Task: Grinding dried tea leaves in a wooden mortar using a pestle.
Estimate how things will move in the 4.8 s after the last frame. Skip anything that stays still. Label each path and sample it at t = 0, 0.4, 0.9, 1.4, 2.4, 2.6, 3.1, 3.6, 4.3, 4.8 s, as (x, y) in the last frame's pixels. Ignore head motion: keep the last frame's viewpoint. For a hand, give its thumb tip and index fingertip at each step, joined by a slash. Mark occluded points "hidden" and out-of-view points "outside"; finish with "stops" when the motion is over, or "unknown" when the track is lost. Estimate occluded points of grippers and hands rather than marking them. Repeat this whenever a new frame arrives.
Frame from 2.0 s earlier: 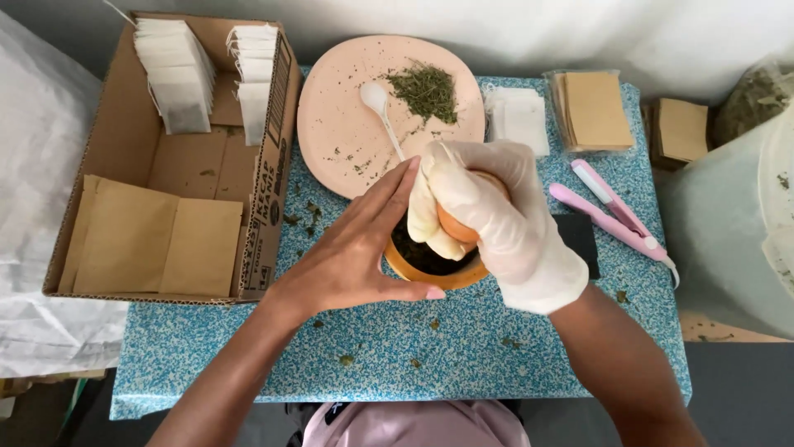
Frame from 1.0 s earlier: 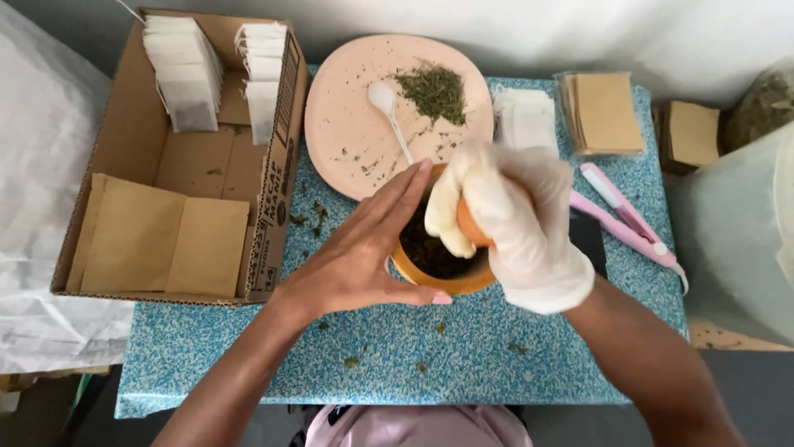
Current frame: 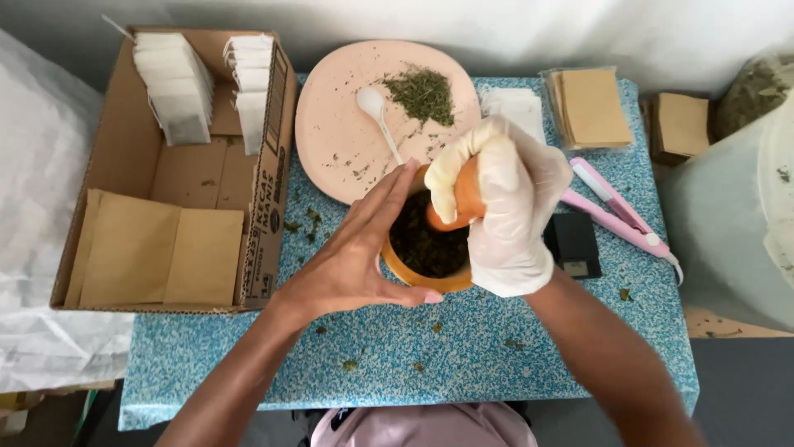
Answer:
wooden pestle: (464, 199) (482, 184) (497, 215) (484, 176) (470, 194) (466, 224) (454, 171) (493, 223) (490, 204) (502, 189)
left hand: (438, 303)/(411, 163) (442, 300)/(414, 160) (442, 304)/(424, 140) (442, 296)/(425, 153) (438, 297)/(423, 160) (440, 293)/(437, 174) (445, 289)/(437, 165) (439, 289)/(424, 154) (453, 289)/(403, 161) (435, 307)/(418, 161)
right hand: (491, 141)/(440, 183) (586, 102)/(514, 143) (547, 173)/(478, 197) (560, 64)/(500, 129) (516, 67)/(469, 169) (435, 174)/(447, 257) (515, 79)/(425, 159) (514, 185)/(455, 224) (599, 109)/(514, 164) (631, 142)/(509, 181)

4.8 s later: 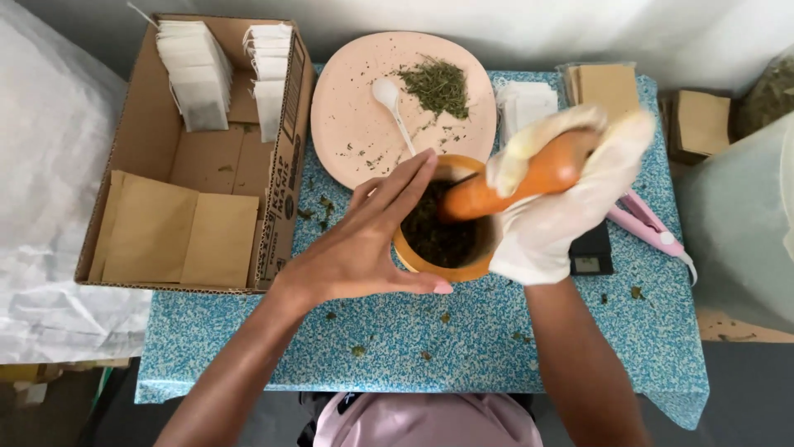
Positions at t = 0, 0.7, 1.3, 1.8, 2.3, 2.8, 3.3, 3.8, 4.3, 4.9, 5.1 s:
wooden pestle: (515, 180) (515, 186) (512, 186) (505, 180) (502, 200) (506, 192) (456, 186) (493, 186) (431, 173) (492, 188) (459, 177)
left hand: (445, 299)/(431, 155) (448, 294)/(425, 154) (446, 293)/(425, 157) (448, 292)/(425, 155) (448, 293)/(424, 156) (446, 293)/(425, 155) (448, 287)/(426, 158) (448, 290)/(420, 154) (444, 287)/(430, 180) (447, 288)/(416, 156) (447, 284)/(420, 155)
right hand: (645, 134)/(522, 173) (594, 68)/(529, 173) (592, 131)/(491, 177) (640, 140)/(513, 156) (604, 113)/(506, 176) (588, 156)/(486, 182) (508, 125)/(428, 194) (533, 89)/(488, 188) (445, 116)/(398, 159) (561, 82)/(502, 126) (533, 93)/(449, 160)

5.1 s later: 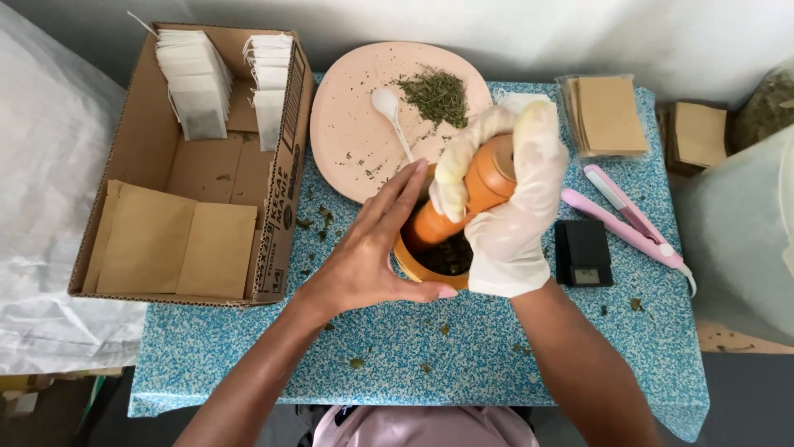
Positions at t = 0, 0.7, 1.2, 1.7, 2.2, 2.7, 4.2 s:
wooden pestle: (465, 192) (481, 202) (525, 200) (467, 216) (489, 204) (476, 177) (498, 178)
left hand: (449, 296)/(424, 165) (448, 302)/(419, 166) (459, 308)/(426, 163) (450, 292)/(449, 161) (456, 301)/(427, 158) (459, 297)/(428, 157) (453, 295)/(425, 161)
right hand: (542, 112)/(455, 174) (547, 90)/(486, 191) (603, 129)/(499, 189) (502, 200)/(428, 201) (514, 112)/(475, 181) (563, 115)/(474, 155) (581, 67)/(506, 128)

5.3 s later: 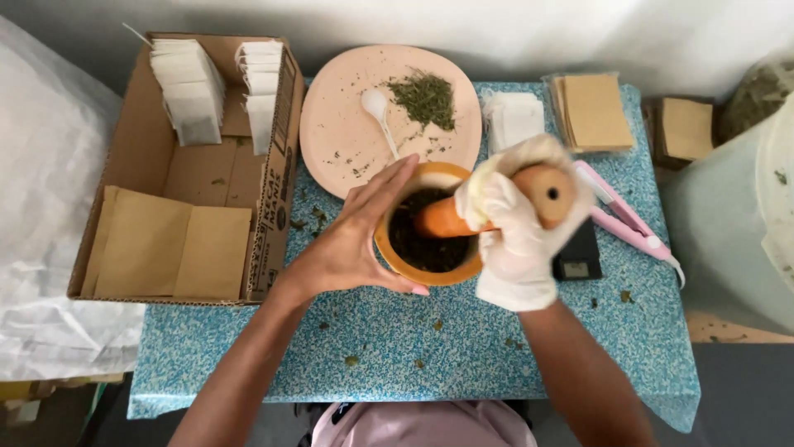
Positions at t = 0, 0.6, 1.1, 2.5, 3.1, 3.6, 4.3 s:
wooden pestle: (494, 207) (487, 199) (471, 208) (479, 220) (484, 206) (479, 194) (490, 192)
left hand: (424, 301)/(411, 160) (442, 297)/(395, 165) (425, 310)/(427, 164) (428, 309)/(428, 158) (430, 305)/(418, 149) (442, 310)/(421, 155) (447, 293)/(439, 150)
right hand: (487, 180)/(495, 181) (513, 156)/(521, 168) (450, 168)/(464, 176) (450, 190)/(459, 198) (480, 162)/(478, 172) (464, 160)/(471, 157) (494, 160)/(505, 155)

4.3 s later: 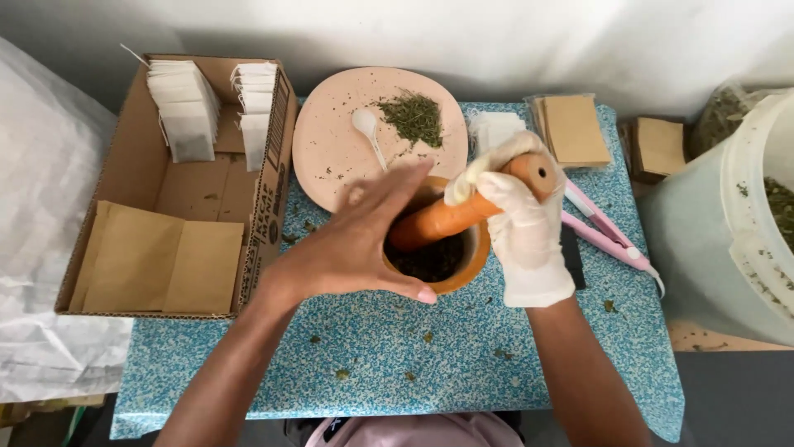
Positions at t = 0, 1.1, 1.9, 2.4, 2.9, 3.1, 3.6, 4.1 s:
wooden pestle: (474, 202) (463, 206) (458, 218) (446, 221) (464, 198) (466, 203) (448, 204) (433, 207)
left hand: (436, 301)/(426, 164) (435, 316)/(417, 171) (432, 308)/(419, 174) (425, 307)/(415, 173) (435, 313)/(407, 173) (428, 308)/(417, 173) (435, 306)/(407, 182) (436, 305)/(404, 180)
right hand: (477, 172)/(487, 167) (445, 180)/(458, 177) (433, 198)/(448, 193) (404, 207)/(423, 204) (440, 177)/(454, 180) (441, 184)/(455, 186) (416, 190)/(428, 193) (401, 194)/(419, 195)

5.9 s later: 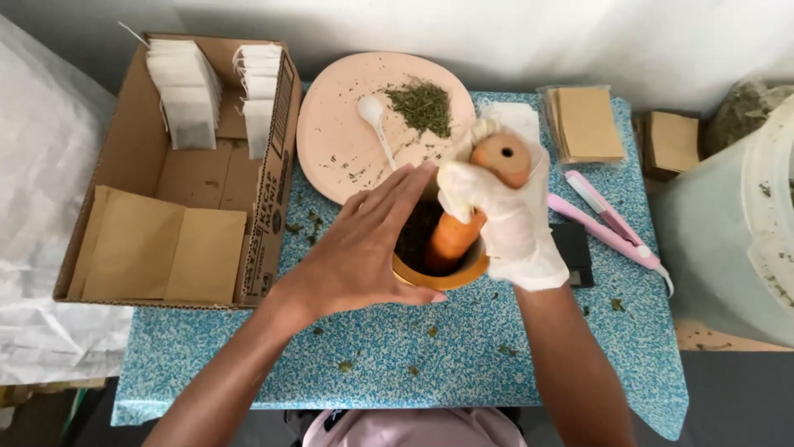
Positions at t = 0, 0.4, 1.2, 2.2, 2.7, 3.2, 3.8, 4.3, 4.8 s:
wooden pestle: (475, 205) (540, 192) (489, 200) (502, 166) (474, 185) (463, 189) (455, 207) (464, 222) (492, 207)
left hand: (445, 309)/(431, 170) (447, 307)/(422, 179) (458, 299)/(420, 184) (458, 307)/(419, 169) (445, 311)/(420, 166) (446, 308)/(414, 170) (447, 313)/(407, 166) (472, 292)/(408, 181) (450, 315)/(418, 170)
right hand: (440, 182)/(445, 170) (507, 160)/(532, 130) (453, 163)/(468, 157) (463, 123)/(479, 112) (442, 146)/(454, 142) (438, 156)/(456, 153) (431, 186)/(447, 175) (433, 206)/(443, 195) (476, 178)/(499, 151)

